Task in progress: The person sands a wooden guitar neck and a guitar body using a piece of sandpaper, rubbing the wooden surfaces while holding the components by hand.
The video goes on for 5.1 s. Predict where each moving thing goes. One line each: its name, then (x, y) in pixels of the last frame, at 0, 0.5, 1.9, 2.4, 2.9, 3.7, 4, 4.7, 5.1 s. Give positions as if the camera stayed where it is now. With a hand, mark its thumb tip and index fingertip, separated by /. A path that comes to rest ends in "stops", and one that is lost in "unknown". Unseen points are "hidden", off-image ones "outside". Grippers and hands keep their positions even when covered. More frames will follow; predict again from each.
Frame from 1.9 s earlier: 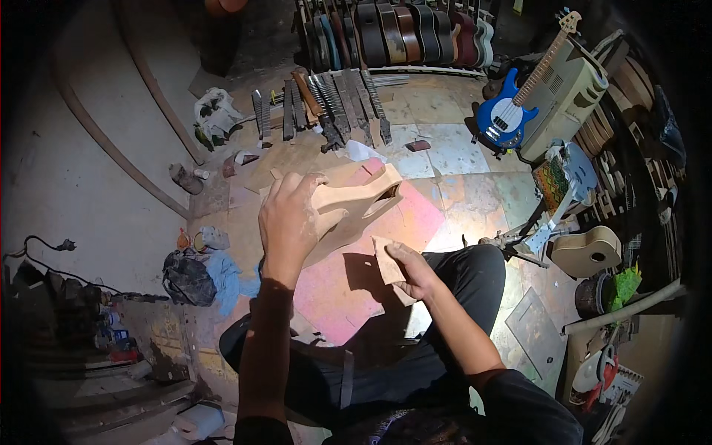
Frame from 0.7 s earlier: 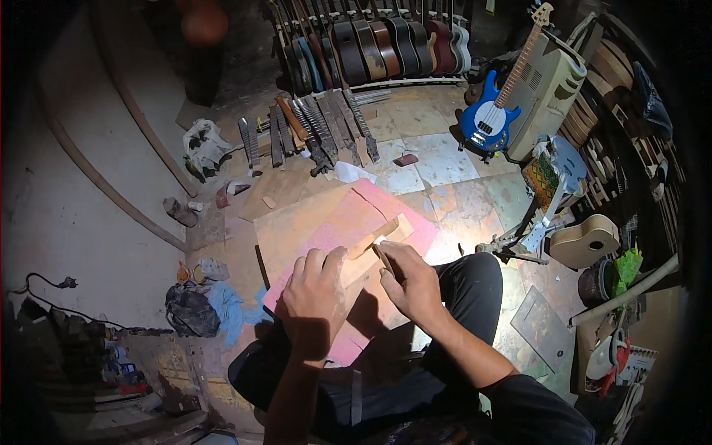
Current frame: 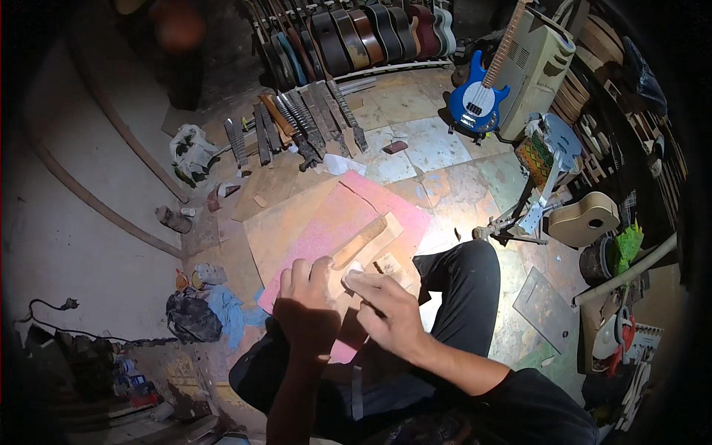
unfinished wooden guitar body: (345, 263) (344, 259) (349, 262) (347, 263) (345, 263) (338, 264) (328, 253) (312, 263) (308, 267)
folded piece of sandpaper: (354, 273) (355, 274) (339, 282) (363, 238) (363, 237) (364, 241) (405, 210) (349, 213) (331, 220)
left hand: (338, 284)/(327, 264) (339, 277)/(327, 260) (325, 285)/(327, 262) (347, 272)/(325, 256) (338, 271)/(322, 256) (343, 274)/(317, 256) (327, 268)/(300, 245) (300, 301)/(264, 276) (318, 274)/(290, 249)
right hand: (370, 301)/(355, 275) (364, 305)/(349, 281) (356, 312)/(338, 289) (372, 268)/(364, 236) (373, 268)/(362, 236) (374, 269)/(362, 241) (399, 230)/(398, 205) (359, 256)/(347, 210) (350, 250)/(331, 214)

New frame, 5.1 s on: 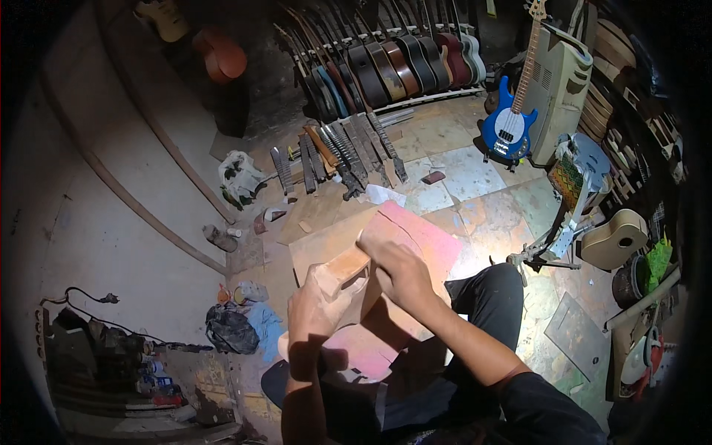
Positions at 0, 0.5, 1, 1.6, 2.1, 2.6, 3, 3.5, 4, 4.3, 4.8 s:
unfinished wooden guitar body: (343, 283) (333, 280) (329, 274) (341, 301) (359, 311) (363, 319) (358, 321) (363, 314) (365, 309) (366, 311) (368, 314)
folded piece of sandpaper: (364, 243) (333, 269) (325, 268) (341, 280) (360, 276) (390, 261) (368, 302) (383, 288) (391, 267) (389, 271) (390, 278)
left hand: (351, 289)/(328, 267) (338, 288)/(313, 281) (335, 285)/(307, 273) (358, 306)/(328, 291) (371, 317)/(346, 297) (378, 343)/(358, 313) (378, 335)/(358, 309) (373, 330)/(352, 304) (378, 319)/(346, 303) (381, 322)/(344, 311) (379, 330)/(346, 316)
right hand: (379, 268)/(363, 237) (354, 299)/(330, 265) (336, 304)/(315, 275) (370, 303)/(338, 281) (387, 311)/(351, 284) (410, 286)/(386, 269) (390, 334)/(359, 306) (407, 323)/(375, 295) (414, 298)/(388, 269) (412, 307)/(381, 279) (417, 300)/(387, 277)

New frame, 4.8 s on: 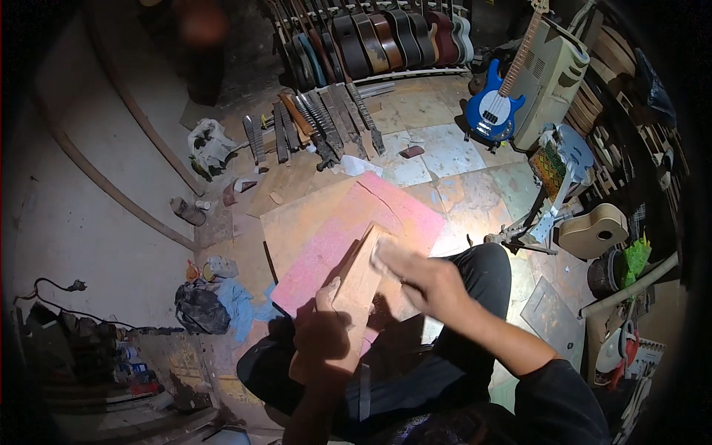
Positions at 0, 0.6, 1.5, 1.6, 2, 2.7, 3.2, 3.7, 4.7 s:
folded piece of sandpaper: (382, 254) (380, 238) (383, 237) (361, 284) (378, 258) (375, 271) (406, 251) (387, 253) (370, 264)
left hand: (367, 312)/(330, 296) (374, 307)/(343, 289) (376, 308)/(339, 294) (376, 308)/(340, 296) (366, 318)/(336, 318) (380, 306)/(349, 276) (381, 321)/(354, 287) (369, 310)/(346, 277) (362, 296)/(335, 279)
right hand: (410, 280)/(380, 253) (413, 264)/(380, 233) (410, 278)/(377, 243) (390, 323)/(356, 286) (407, 290)/(372, 263) (411, 297)/(373, 262) (423, 278)/(386, 255) (407, 292)/(377, 264) (392, 301)/(364, 266)

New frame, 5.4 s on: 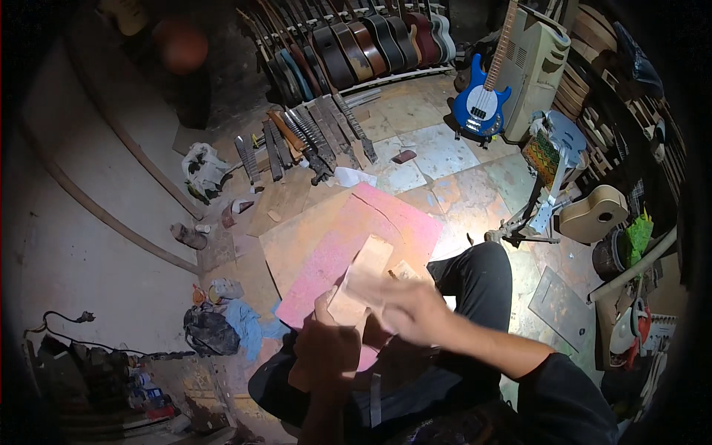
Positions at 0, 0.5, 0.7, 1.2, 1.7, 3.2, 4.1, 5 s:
unfinished wooden guitar body: (346, 303) (335, 286) (326, 283) (310, 288) (326, 288) (330, 291) (337, 286) (345, 288)
folded piece of sandpaper: (357, 281) (398, 219) (374, 237) (359, 245) (320, 252) (325, 274) (333, 274) (361, 272)
left hand: (358, 309)/(332, 292) (343, 294)/(314, 271) (330, 287)/(296, 260) (279, 267)/(270, 254) (325, 278)/(315, 267) (333, 276)/(319, 267) (336, 284)/(316, 275) (348, 288)/(334, 277)
right hand: (386, 305)/(357, 274) (410, 236)/(389, 204) (374, 262)/(359, 219) (365, 269)/(348, 227) (346, 290)/(317, 250) (354, 317)/(324, 276) (359, 318)/(321, 275) (390, 305)/(358, 270)

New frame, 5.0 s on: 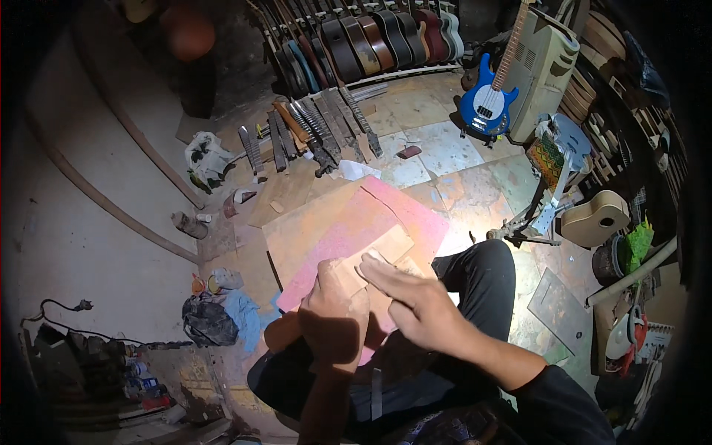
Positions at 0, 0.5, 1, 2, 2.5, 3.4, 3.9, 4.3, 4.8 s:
unfinished wooden guitar body: (352, 280) (344, 278) (343, 276) (333, 280) (330, 276) (321, 256) (318, 265) (334, 268) (338, 267)
folded piece of sandpaper: (369, 264) (368, 264) (377, 236) (347, 271) (349, 261) (312, 252) (341, 230) (325, 271) (325, 260)
left hand: (354, 280)/(341, 269) (344, 280)/(328, 266) (334, 282)/(321, 269) (338, 281)/(319, 273) (338, 290)/(312, 277) (318, 277)/(282, 259) (325, 279)/(284, 262) (347, 289)/(311, 271) (336, 274)/(314, 261)
right hand: (398, 299)/(367, 262) (376, 300)/(357, 266) (392, 285)/(365, 247) (380, 292)/(353, 260) (354, 300)/(342, 262) (328, 281)/(311, 244) (350, 263)/(325, 226) (356, 292)/(321, 263) (373, 295)/(331, 264)

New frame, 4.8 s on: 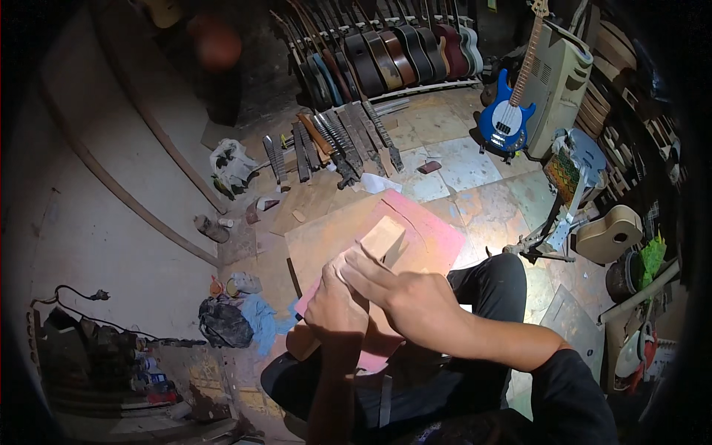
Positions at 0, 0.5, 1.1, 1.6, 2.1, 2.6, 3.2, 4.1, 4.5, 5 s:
unfinished wooden guitar body: (358, 273) (362, 272) (358, 279) (353, 287) (352, 287) (352, 293) (328, 294) (324, 302) (335, 313) (352, 304)
folded piece of sandpaper: (347, 265) (345, 254) (384, 239) (364, 275) (369, 267) (397, 242) (377, 268) (369, 281) (354, 297) (347, 280)
left hand: (357, 280)/(336, 266) (357, 274)/(344, 258) (371, 288)/(345, 272) (367, 304)/(342, 293) (365, 303)/(342, 291) (354, 319)/(335, 308) (298, 285)/(294, 280) (287, 283)/(280, 281) (349, 315)/(326, 289) (358, 309)/(332, 296)
right hand: (390, 300)/(353, 268) (389, 281)/(353, 249) (405, 262)/(380, 232) (388, 306)/(361, 273) (389, 305)/(364, 271) (420, 271)/(396, 236) (390, 298)/(373, 253) (382, 309)/(361, 269) (390, 330)/(353, 295) (371, 326)/(347, 292)

